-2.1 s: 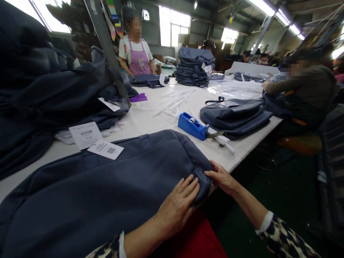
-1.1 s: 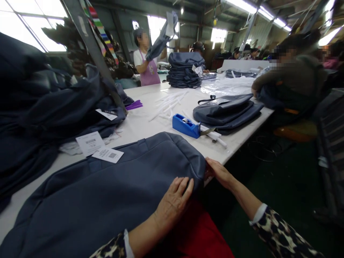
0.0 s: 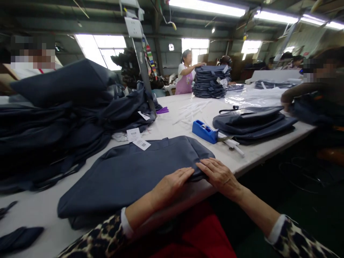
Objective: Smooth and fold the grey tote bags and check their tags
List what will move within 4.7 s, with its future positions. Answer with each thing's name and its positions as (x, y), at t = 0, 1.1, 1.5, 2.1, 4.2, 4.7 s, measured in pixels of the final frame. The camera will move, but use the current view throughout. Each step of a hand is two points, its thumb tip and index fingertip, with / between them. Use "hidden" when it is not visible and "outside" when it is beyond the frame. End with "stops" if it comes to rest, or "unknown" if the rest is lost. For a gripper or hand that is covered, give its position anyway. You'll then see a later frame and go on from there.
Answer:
grey tote bag: (137, 176) (153, 167) (155, 169) (158, 168) (168, 181) (137, 177)
left hand: (182, 183)/(194, 173) (140, 200)/(146, 191) (135, 193)/(142, 186) (152, 212)/(151, 188) (146, 199)/(151, 196) (155, 192)/(157, 188)
right hand: (205, 172)/(195, 164) (191, 174)/(183, 172) (188, 180)/(172, 175) (178, 186)/(167, 184) (213, 194)/(219, 172) (188, 161)/(185, 149)

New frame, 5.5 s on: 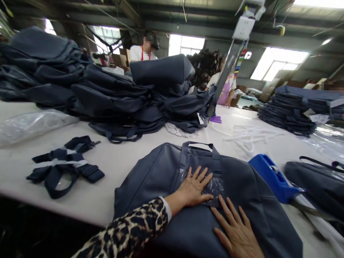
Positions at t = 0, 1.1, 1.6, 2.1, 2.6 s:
grey tote bag: (204, 201) (194, 193) (192, 192) (194, 192) (194, 195)
left hand: (213, 197)/(213, 173) (204, 177)/(199, 172) (206, 176)/(203, 170) (205, 171)/(197, 174) (203, 166)/(193, 174)
right hand: (215, 230)/(210, 210) (201, 141)/(201, 142) (198, 172)/(203, 173) (199, 194)/(198, 199) (203, 210)/(193, 202)

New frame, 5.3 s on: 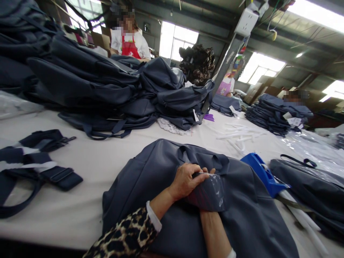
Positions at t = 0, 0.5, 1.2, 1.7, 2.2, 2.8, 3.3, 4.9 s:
grey tote bag: (196, 201) (196, 202) (198, 204) (200, 206) (199, 200) (188, 197) (183, 198) outside
left hand: (209, 174)/(201, 179) (208, 174)/(198, 180) (209, 175)/(198, 179) (203, 176)/(194, 176) (198, 175)/(192, 169) (203, 207)/(208, 188) (202, 205)/(209, 188) outside

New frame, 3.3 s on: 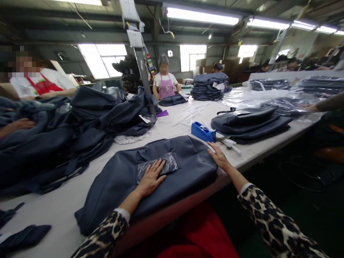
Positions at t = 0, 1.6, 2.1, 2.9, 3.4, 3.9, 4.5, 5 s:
grey tote bag: (150, 179) (162, 195) (165, 193) (114, 174) (159, 185) (150, 183) stops
bunch of paper hang tags: hidden hidden hidden (122, 108) (122, 108) (114, 149) (88, 161) (96, 167)
left hand: (164, 175)/(165, 161) (129, 230)/(140, 209) (129, 236)/(139, 215) (96, 175)/(106, 168) (136, 216)/(143, 208) unknown

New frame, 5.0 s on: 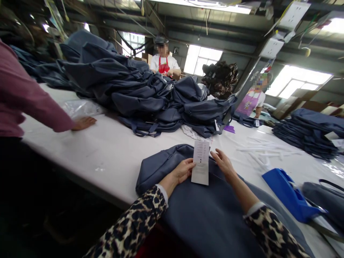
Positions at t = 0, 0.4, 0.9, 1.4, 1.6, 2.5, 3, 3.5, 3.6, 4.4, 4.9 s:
bunch of paper hang tags: (201, 162) (199, 169) (198, 172) (198, 169) (199, 169) (200, 168) (200, 167) (198, 168) stops
left hand: (199, 163)/(199, 161) (198, 162)/(198, 161) (196, 160)/(198, 161) (198, 161)/(199, 160) (197, 161)/(198, 159) (198, 161)/(200, 162) (198, 162)/(200, 162) (199, 165)/(195, 157) stops
right hand: (212, 152)/(212, 149) (203, 160)/(201, 158) (199, 185)/(198, 165) (194, 177)/(198, 164) (193, 177)/(198, 163) (206, 165)/(205, 169) (205, 169)/(208, 168) (210, 168)/(210, 168) (220, 165)/(222, 165) (217, 154)/(216, 144) (205, 144)/(208, 145)

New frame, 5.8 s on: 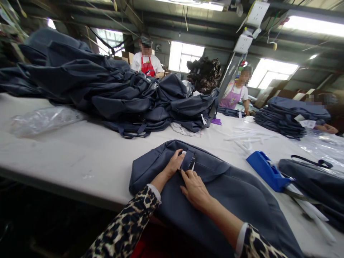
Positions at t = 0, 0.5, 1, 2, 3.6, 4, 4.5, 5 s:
grey tote bag: (207, 197) (209, 201) (195, 194) (197, 191) outside (292, 160) stops
left hand: (184, 155)/(183, 151) (187, 176)/(197, 173) (191, 207)/(198, 189) (211, 223)/(210, 199) (261, 212)/(261, 211) (200, 133)/(200, 131) (191, 106)/(189, 102) (196, 125)/(194, 125)
right hand: (182, 187)/(180, 171) (180, 191)/(180, 178) outside/(187, 229) (221, 238)/(215, 220) outside (219, 172)/(214, 164) (192, 174)/(188, 168) unknown

